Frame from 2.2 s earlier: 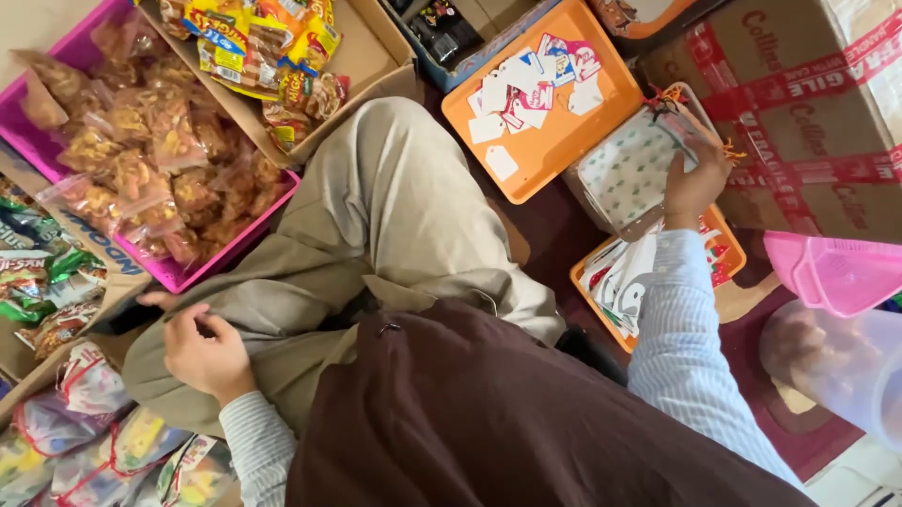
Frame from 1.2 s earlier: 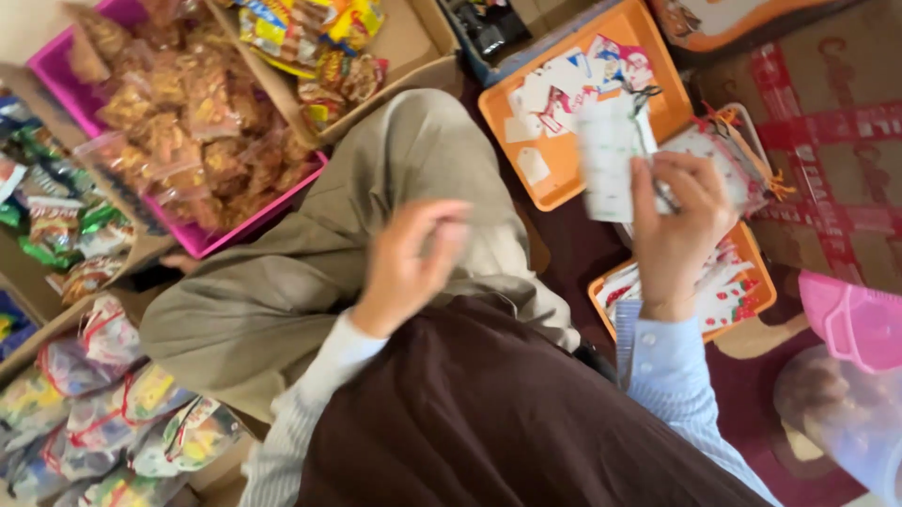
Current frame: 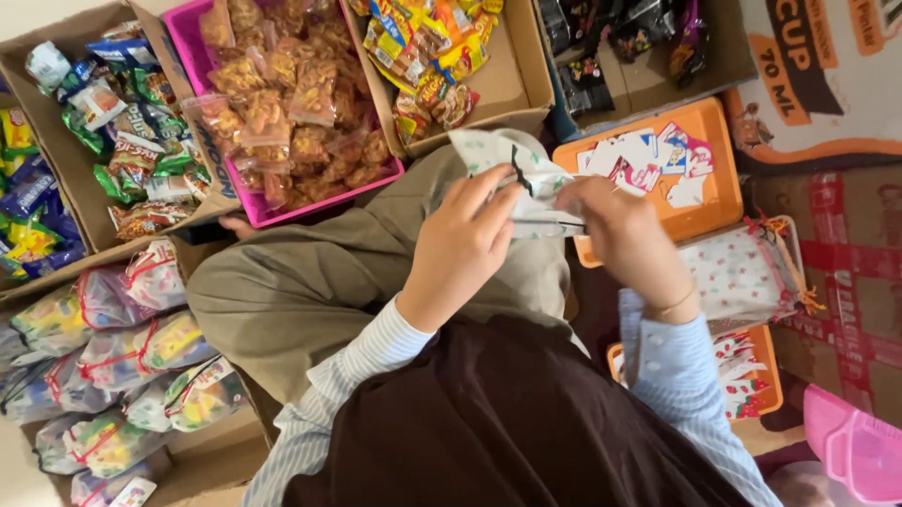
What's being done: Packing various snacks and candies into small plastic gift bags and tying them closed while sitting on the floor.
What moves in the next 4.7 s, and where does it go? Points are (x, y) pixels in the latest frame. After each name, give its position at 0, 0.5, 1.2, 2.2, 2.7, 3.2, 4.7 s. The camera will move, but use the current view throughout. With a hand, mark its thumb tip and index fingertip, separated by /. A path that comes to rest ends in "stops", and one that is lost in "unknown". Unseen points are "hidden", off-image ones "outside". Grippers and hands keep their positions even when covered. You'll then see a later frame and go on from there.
white drawstring gift bag with green print: (521, 183) (486, 217) (474, 210) (437, 222) (466, 208) (489, 210) (525, 178)
purple and black snack packet: hidden outside (633, 108) (552, 235) hidden hidden (542, 215)
left hand: (501, 202)/(521, 185) (499, 198)/(501, 166) (480, 194)/(498, 155) (488, 222)/(522, 164) (558, 265)/(597, 242) (584, 263)/(606, 235) (522, 215)/(537, 188)
right hand: (586, 197)/(559, 203) outside (635, 128)/(641, 94) (562, 262)/(589, 261) (538, 254)/(552, 230) (589, 235)/(605, 216) (561, 194)/(575, 230)

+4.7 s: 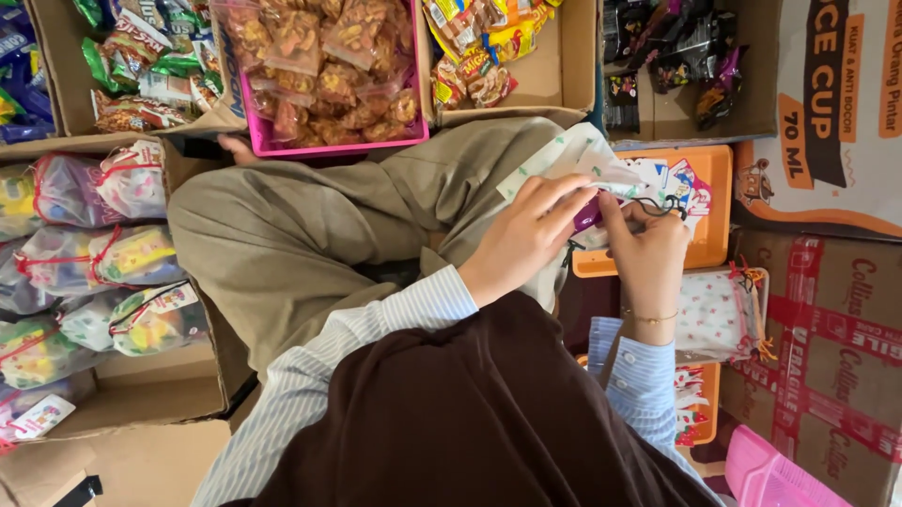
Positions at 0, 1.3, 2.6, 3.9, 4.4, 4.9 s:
white drawstring gift bag with green print: (581, 172) (441, 103) (454, 133) (517, 79) (603, 203) (593, 191)
purple and black snack packet: (588, 211) (429, 105) hidden (565, 111) hidden hidden
yellow and blue snack packet: hidden outside (520, 178) (509, 105) hidden hidden
left hand: (574, 206)/(602, 182) (417, 132)/(419, 83) (492, 153)/(517, 117) (531, 188)/(551, 171) (573, 219)/(582, 209) (554, 215)/(558, 183)
right hand: (606, 196)/(608, 234) outside (533, 190)/(510, 174) (542, 174)/(537, 146) (579, 229)/(584, 244) (560, 225)/(572, 215)

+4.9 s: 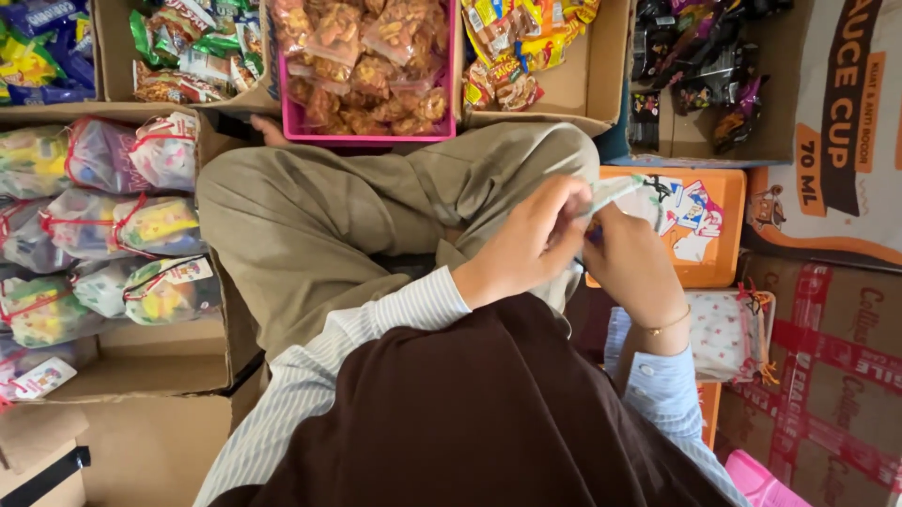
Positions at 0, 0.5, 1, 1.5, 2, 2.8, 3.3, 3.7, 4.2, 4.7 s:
white drawstring gift bag with green print: (620, 206) (627, 228) (511, 206) (258, 218) (147, 277) (136, 282) (153, 270) (155, 288) (109, 291) outside
purple and black snack packet: hidden hidden (499, 213) (268, 221) (141, 271) (118, 274) (118, 276) (118, 277) (66, 285) outside
yellow and blue snack packet: hidden hidden hidden (261, 245) (146, 300) (147, 301) hidden hidden hidden hidden
brown and white snack packet: hidden hidden hidden hidden (154, 74) (177, 232) (203, 264) (170, 282) (106, 302) outside
left hand: (582, 226)/(590, 195) (609, 214)/(616, 208) (493, 174)/(500, 164) (196, 253)/(216, 244) (122, 307)/(93, 278) (111, 301)/(73, 276) (131, 313)/(78, 278) (113, 327)/(67, 295) (80, 328)/(21, 295) outside
right hand: (582, 236)/(594, 228) (573, 259)/(584, 248) (533, 196)/(578, 162) (309, 167)/(285, 156) (179, 76)/(139, 59) (182, 277)/(130, 197) (238, 275)/(173, 247) (165, 268)/(162, 258) (81, 215)/(74, 220) (66, 88)/(38, 65)

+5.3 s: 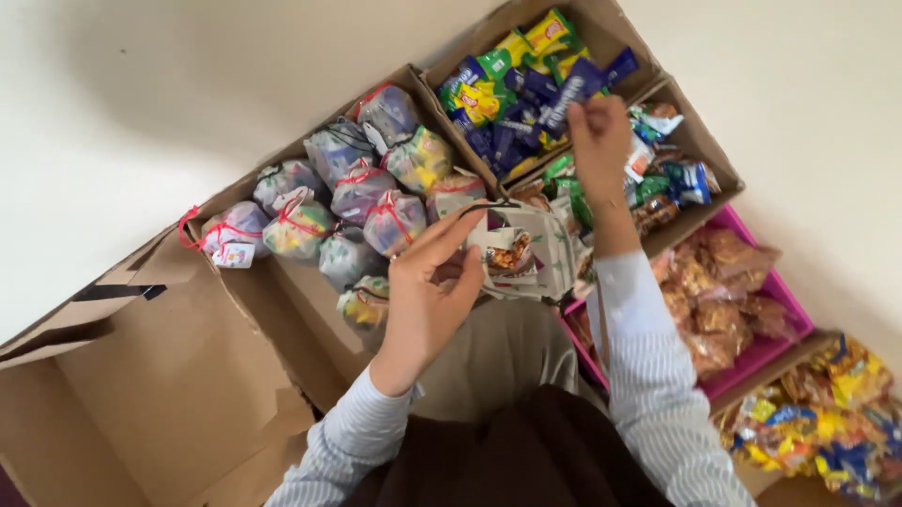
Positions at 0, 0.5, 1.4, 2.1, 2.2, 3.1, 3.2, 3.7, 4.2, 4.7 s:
white drawstring gift bag with green print: (521, 253) (684, 436) outside outside outside outside outside outside outside outside
purple and black snack packet: (499, 224) hidden hidden outside hidden hidden hidden hidden hidden hidden
brown and white snack packet: (507, 252) (685, 452) outside outside outside hidden hidden hidden hidden hidden
small dark blue candy packet: (572, 96) (712, 433) outside hidden hidden hidden hidden hidden hidden hidden
left hand: (475, 255)/(481, 210) (657, 433)/(692, 398) outside outside outside outside outside outside outside outside
right hand: (573, 109)/(584, 109) (714, 443)/(740, 447) outside outside outside outside outside outside outside outside

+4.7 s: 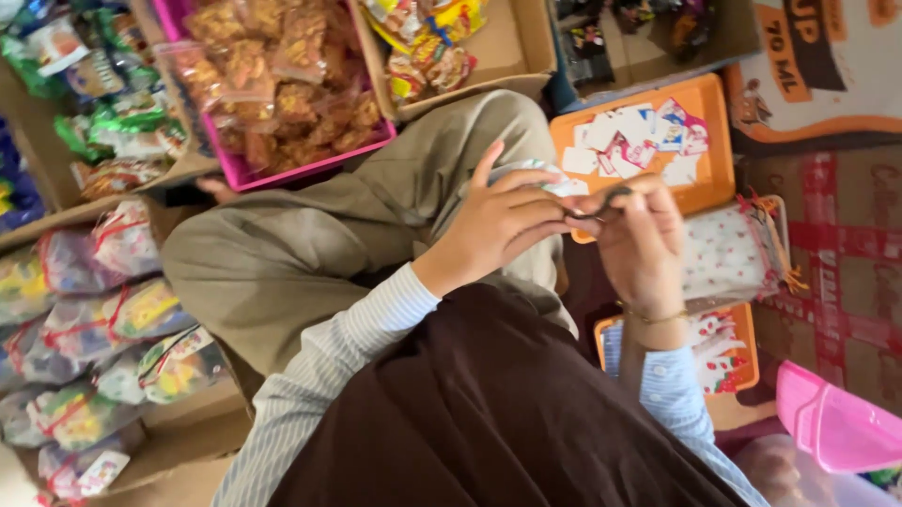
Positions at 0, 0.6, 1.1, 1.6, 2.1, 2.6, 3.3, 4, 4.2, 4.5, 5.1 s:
white drawstring gift bag with green print: (536, 183) (513, 172) (506, 164) (511, 164) (518, 193) (516, 195) (524, 207) (514, 199) (511, 196) (517, 202) (517, 204)
pink and white gift tag: hidden (690, 127) (684, 134) (683, 132) (676, 157) (582, 180) (574, 187) (567, 194) stops
left hand: (570, 227)/(561, 219) (556, 199)/(568, 182) (548, 186)/(544, 184) (547, 195)/(543, 185) (566, 193)/(561, 179) (563, 186)/(563, 175) (554, 188)/(559, 180) (550, 184)/(551, 170) (556, 187)/(553, 172) (553, 187)/(546, 175) (560, 212)/(557, 187)
right hand: (642, 202)/(622, 201) (691, 130)/(692, 123) (698, 131)/(704, 128) (698, 128)/(703, 134) (718, 154)/(730, 155) (573, 190)/(576, 183) (565, 200)/(569, 185) (575, 194)/(568, 179) (554, 203)/(567, 176) (552, 195)/(568, 181) (576, 194)/(585, 191)

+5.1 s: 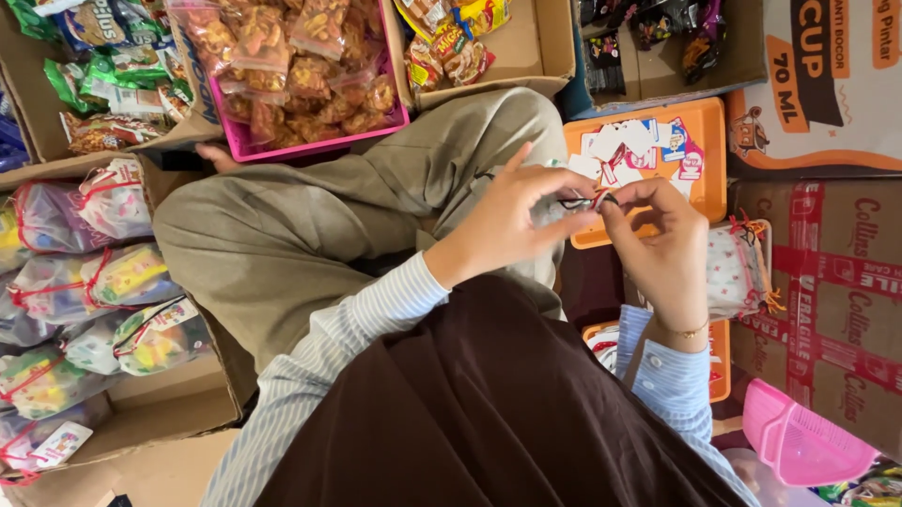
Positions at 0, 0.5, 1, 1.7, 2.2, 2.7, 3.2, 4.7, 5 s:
white drawstring gift bag with green print: (550, 208) (547, 212) (532, 201) (521, 204) (517, 213) (519, 217) (528, 214) (520, 190) (521, 190)
pink and white gift tag: (592, 201) (576, 206) (560, 211) hidden hidden (553, 230) (554, 218) (558, 195) (552, 195)
left hand: (593, 220)/(592, 195) (590, 222)/(590, 212) (517, 212)/(524, 188) (519, 202)/(519, 186) (513, 199)/(496, 185) (517, 190)/(523, 174) (516, 193)/(524, 196) (404, 165)/(403, 177) (402, 162)/(404, 176)
right hand: (605, 204)/(614, 202) (633, 210)/(626, 240) (649, 213)/(610, 172) (544, 198)/(523, 172) (535, 191)/(527, 210) (545, 176)/(528, 178) (556, 159)/(550, 158) (650, 164)/(611, 189) (650, 163)/(615, 191)

